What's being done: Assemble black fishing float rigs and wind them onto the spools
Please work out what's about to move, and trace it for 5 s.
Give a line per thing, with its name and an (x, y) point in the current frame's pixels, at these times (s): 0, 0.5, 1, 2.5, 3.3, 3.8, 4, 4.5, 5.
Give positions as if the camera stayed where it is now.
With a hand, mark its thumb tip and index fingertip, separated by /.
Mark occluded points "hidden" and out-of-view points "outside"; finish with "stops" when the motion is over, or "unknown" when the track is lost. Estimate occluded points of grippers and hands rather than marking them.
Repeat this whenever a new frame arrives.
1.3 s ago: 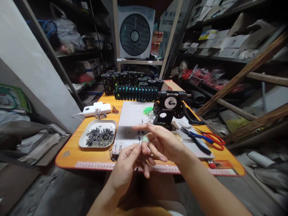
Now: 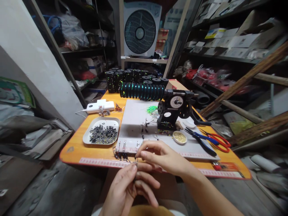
black fishing float rig: hidden hidden hidden (155, 140) (148, 177) (148, 165) (146, 159) (150, 152) (145, 181)
left hand: (137, 166)/(152, 170) (137, 169)/(148, 188) (139, 169)/(151, 189) (158, 142)/(163, 153) (147, 165)/(159, 185) (149, 159)/(159, 154) (147, 139)/(157, 139) (152, 141)/(157, 157) (147, 155)/(155, 171)
right hand: (141, 153)/(137, 158) (138, 160)/(139, 164) (140, 167)/(138, 169) (158, 122)/(158, 137) (154, 125)/(157, 139) (152, 128)/(144, 136) (150, 128)/(141, 132) (155, 119)/(153, 131) (152, 117)/(158, 132)

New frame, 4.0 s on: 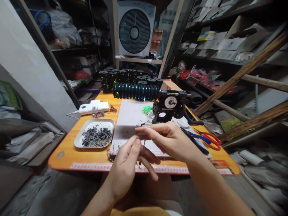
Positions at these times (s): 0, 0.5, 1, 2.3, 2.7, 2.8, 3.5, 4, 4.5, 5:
black fishing float rig: (140, 162) (144, 154) (138, 186) (137, 181) (138, 180) (138, 170) (140, 169) (143, 170) (142, 178) (135, 160)
left hand: (141, 141)/(151, 140) (146, 143)/(152, 159) (141, 158)/(150, 174) unknown
right hand: (144, 130)/(135, 134) (149, 120)/(147, 132) (146, 118)/(153, 133) (147, 120)/(152, 134) (147, 119)/(150, 134) (147, 118)/(147, 133) (152, 118)/(145, 130) (147, 119)/(150, 131) (147, 120)/(146, 132) (144, 114)/(141, 109)

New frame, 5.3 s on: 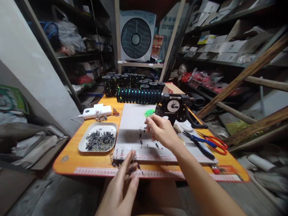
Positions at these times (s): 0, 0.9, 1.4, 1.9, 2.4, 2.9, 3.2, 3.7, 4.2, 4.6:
black fishing float rig: hidden (154, 174) (152, 187) (153, 187) (150, 152) (147, 175) (149, 187) (147, 180) (147, 180) (146, 173)
left hand: (135, 174)/(133, 153) (152, 166)/(163, 182) (149, 175)/(160, 197) (151, 177)/(162, 201) (153, 138)/(162, 140) (150, 149)/(155, 160) (150, 160)/(158, 172) (146, 170)/(153, 185) (147, 174)/(154, 188) (146, 168)/(155, 175)
right hand: (146, 118)/(146, 125) (156, 130)/(160, 145) (155, 131)/(159, 145) (157, 132)/(158, 146) (153, 135)/(145, 138) (151, 123)/(157, 136) (153, 121)/(160, 134) (153, 122)/(158, 135) (154, 122)/(159, 134) (154, 122)/(152, 134)

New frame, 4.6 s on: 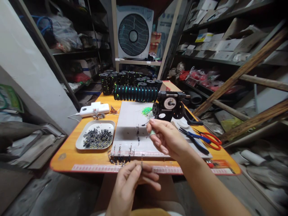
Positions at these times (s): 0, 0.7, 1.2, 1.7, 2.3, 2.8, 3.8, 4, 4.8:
black fishing float rig: hidden hidden hidden hidden hidden (154, 142) (154, 142) (154, 142) (153, 164)
left hand: (143, 163)/(151, 170) (155, 133)/(161, 134) (152, 137)/(153, 146) (149, 153)/(152, 163) (141, 162)/(146, 166) (139, 165)/(143, 173) (140, 163)/(142, 170) (140, 168)/(140, 159) (154, 157)/(162, 174)
right hand: (150, 119)/(149, 131) (154, 119)/(140, 125) (151, 118)/(150, 127) (149, 116)/(153, 128) (143, 150)/(138, 155) (138, 166)/(139, 166) (147, 134)/(145, 127) (147, 116)/(147, 115) (155, 125)/(158, 138)

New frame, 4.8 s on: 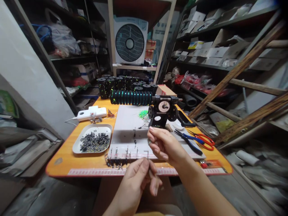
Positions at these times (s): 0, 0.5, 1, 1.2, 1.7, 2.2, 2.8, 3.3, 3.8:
black fishing float rig: (148, 165) (145, 191) (143, 199) (144, 199) (142, 164) (143, 176) (143, 185) (141, 182) (140, 182)
left hand: (149, 158)/(156, 174) (144, 175)/(154, 193) (145, 182)/(155, 200) (144, 181)/(156, 199) (144, 145)/(153, 144) (149, 153)/(153, 166) (144, 171)/(149, 189) (144, 174)/(149, 183) (141, 179)/(144, 192)
right hand: (149, 127)/(153, 140) (149, 129)/(152, 140) (150, 129)/(154, 141) (150, 129)/(154, 141) (148, 129)/(140, 138) (149, 127)/(154, 142) (148, 128)/(153, 142) stops

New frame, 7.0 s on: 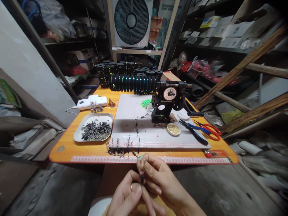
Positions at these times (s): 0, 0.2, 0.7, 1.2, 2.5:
black fishing float rig: (143, 179) (147, 178) (148, 165) (146, 151) (144, 166)
left hand: (141, 183)/(148, 188) (145, 183)/(150, 188) (145, 136)/(147, 130) (153, 129)/(156, 140) (147, 145)/(152, 153)
right hand: (143, 162)/(142, 171) (146, 161)/(145, 169) (149, 164)/(149, 171) (155, 112)/(146, 124) (156, 106)/(162, 121)

